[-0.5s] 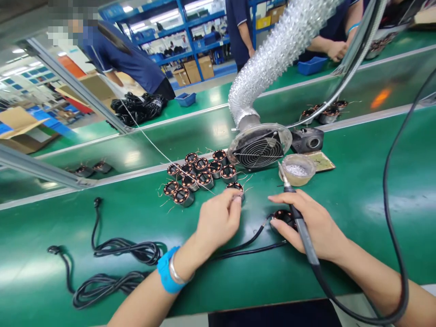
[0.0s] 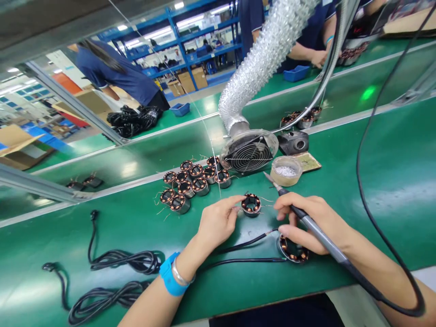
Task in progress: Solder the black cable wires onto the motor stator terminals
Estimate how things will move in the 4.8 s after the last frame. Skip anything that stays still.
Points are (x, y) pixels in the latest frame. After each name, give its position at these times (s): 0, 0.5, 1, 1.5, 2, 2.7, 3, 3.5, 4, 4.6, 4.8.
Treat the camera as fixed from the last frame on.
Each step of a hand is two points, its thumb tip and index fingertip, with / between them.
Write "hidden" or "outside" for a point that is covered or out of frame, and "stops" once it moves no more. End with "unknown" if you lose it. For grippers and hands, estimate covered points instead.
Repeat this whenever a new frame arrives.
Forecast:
soldering iron: (310, 223) (293, 214) (286, 216) (284, 219) (284, 220) (284, 216) (285, 217) (290, 215) (273, 216) stops
small copper-wound stator: (251, 205) (255, 210) (264, 215) (264, 215) (264, 215) (265, 213) (266, 211) (262, 214) (248, 215) hidden hidden
bundled black power cord: (109, 300) (109, 300) (109, 300) (109, 300) (109, 300) (109, 300) (109, 297) (119, 289) stops
left hand: (236, 208)/(244, 199) (248, 199)/(247, 197) (247, 213)/(244, 219) (256, 202)/(249, 215) (255, 212)/(249, 225) (275, 278)/(262, 275) (262, 291)/(259, 295) (255, 216)/(246, 221) (241, 204)/(245, 223) (246, 206)/(239, 216) (243, 202)/(242, 212)
right hand: (282, 227)/(276, 213) (274, 210)/(267, 198) (268, 228)/(260, 208) (267, 227)/(260, 208) (267, 227)/(260, 208) (266, 223)/(262, 205) (268, 223)/(262, 204) (265, 215)/(263, 201) (245, 208)/(243, 202) (250, 210)/(247, 197) (249, 208)/(246, 196)

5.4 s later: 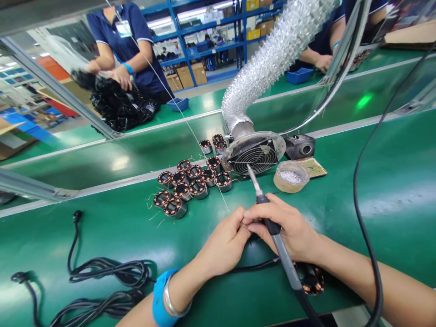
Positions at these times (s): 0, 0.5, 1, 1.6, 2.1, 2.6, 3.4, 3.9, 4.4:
soldering iron: (277, 238) (288, 232) (321, 228) (326, 217) (321, 232) (324, 246) (325, 245) (325, 245) (319, 239)
bundled black power cord: (99, 306) (99, 303) (102, 301) (105, 299) (105, 299) (104, 299) stops
left hand: (254, 222)/(254, 229) (253, 221)/(247, 230) (247, 215)/(245, 223) stops
right hand: (253, 223)/(246, 219) (261, 215)/(256, 210) (284, 210)/(273, 188) (289, 213)/(282, 211) (286, 225)/(276, 220) (290, 231)/(276, 227) (292, 232)/(277, 225) (290, 232)/(276, 225) (288, 219)/(280, 202)

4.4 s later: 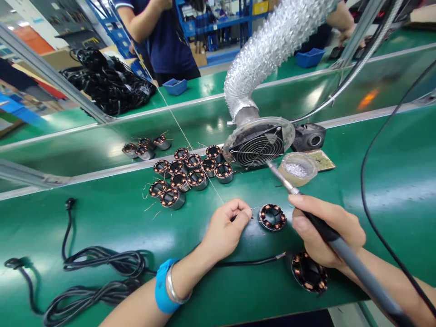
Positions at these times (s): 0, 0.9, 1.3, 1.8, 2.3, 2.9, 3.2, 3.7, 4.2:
soldering iron: (335, 242) (295, 236) (298, 229) (327, 235) (362, 224) (357, 244) (366, 244) (372, 242) (312, 237)
small copper-wound stator: (272, 217) (260, 221) (266, 219) (278, 219) (278, 218) (278, 218) (278, 218) (278, 218) (272, 219)
bundled black power cord: (90, 298) (90, 299) (93, 300) (96, 301) (98, 301) (104, 296) (105, 294) (105, 294) (101, 296)
left hand: (252, 209)/(248, 219) (257, 212)/(247, 225) (254, 212)/(249, 224) (254, 211)/(249, 223) (253, 213)/(252, 224) (256, 213)/(254, 226) (255, 213)/(253, 227) stops
right hand: (296, 216)/(292, 198) (264, 215)/(256, 212) (268, 216)/(260, 204) (287, 208)/(273, 197) (312, 214)/(305, 216) (310, 231)/(300, 232) (317, 231)/(306, 229) (316, 223)/(305, 214) (274, 215)/(276, 217)

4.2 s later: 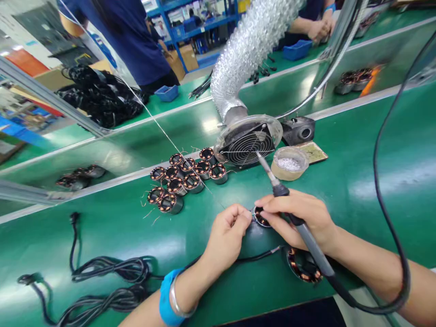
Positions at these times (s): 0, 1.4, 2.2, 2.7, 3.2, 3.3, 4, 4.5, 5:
soldering iron: (301, 229) (294, 224) (356, 224) (348, 222) (345, 237) (345, 243) (326, 217) (300, 233) (296, 231)
left hand: (252, 211)/(246, 226) (254, 208)/(246, 224) (251, 210)/(249, 228) (251, 210)/(249, 227) (251, 212)/(250, 228) (251, 212)/(250, 228) (251, 212)/(249, 228) (253, 213)/(250, 229) (260, 217)/(251, 222)
right hand: (266, 211)/(265, 213) (266, 209)/(262, 202) (311, 217)/(296, 211) (306, 219)/(293, 215) (303, 232)/(288, 226) (303, 236)/(287, 230) (299, 188)/(292, 176) (270, 213)/(267, 209) (271, 213)/(268, 211)

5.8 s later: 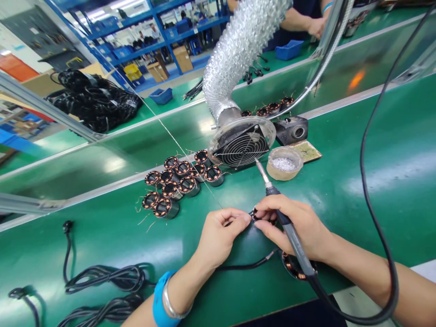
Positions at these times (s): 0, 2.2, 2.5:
soldering iron: (289, 230) (235, 199) (139, 107)
small copper-wound stator: (260, 216) (214, 195) (143, 114)
large copper-wound stator: (296, 263) (215, 235) (130, 129)
bundled black power cord: (108, 277) (46, 245) (51, 139)
bundled black power cord: (99, 312) (90, 239) (64, 140)
left hand: (253, 215)/(252, 220) (22, 256)/(30, 250) (79, 150)/(66, 144)
right hand: (261, 219)/(256, 212) (230, 207)/(210, 207) (141, 120)/(133, 112)

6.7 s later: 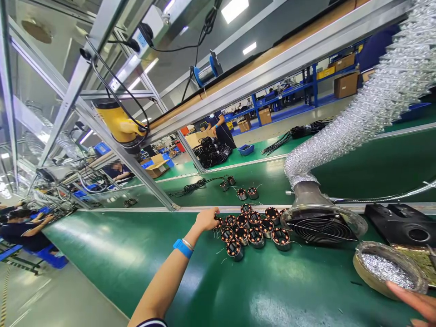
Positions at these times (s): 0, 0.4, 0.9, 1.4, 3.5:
small copper-wound stator: (241, 193) (241, 193) (240, 193) (265, 242) hidden
left hand: (220, 219)/(218, 214) (222, 216)/(230, 206) (241, 197)/(240, 191) (253, 236)/(260, 240) unknown

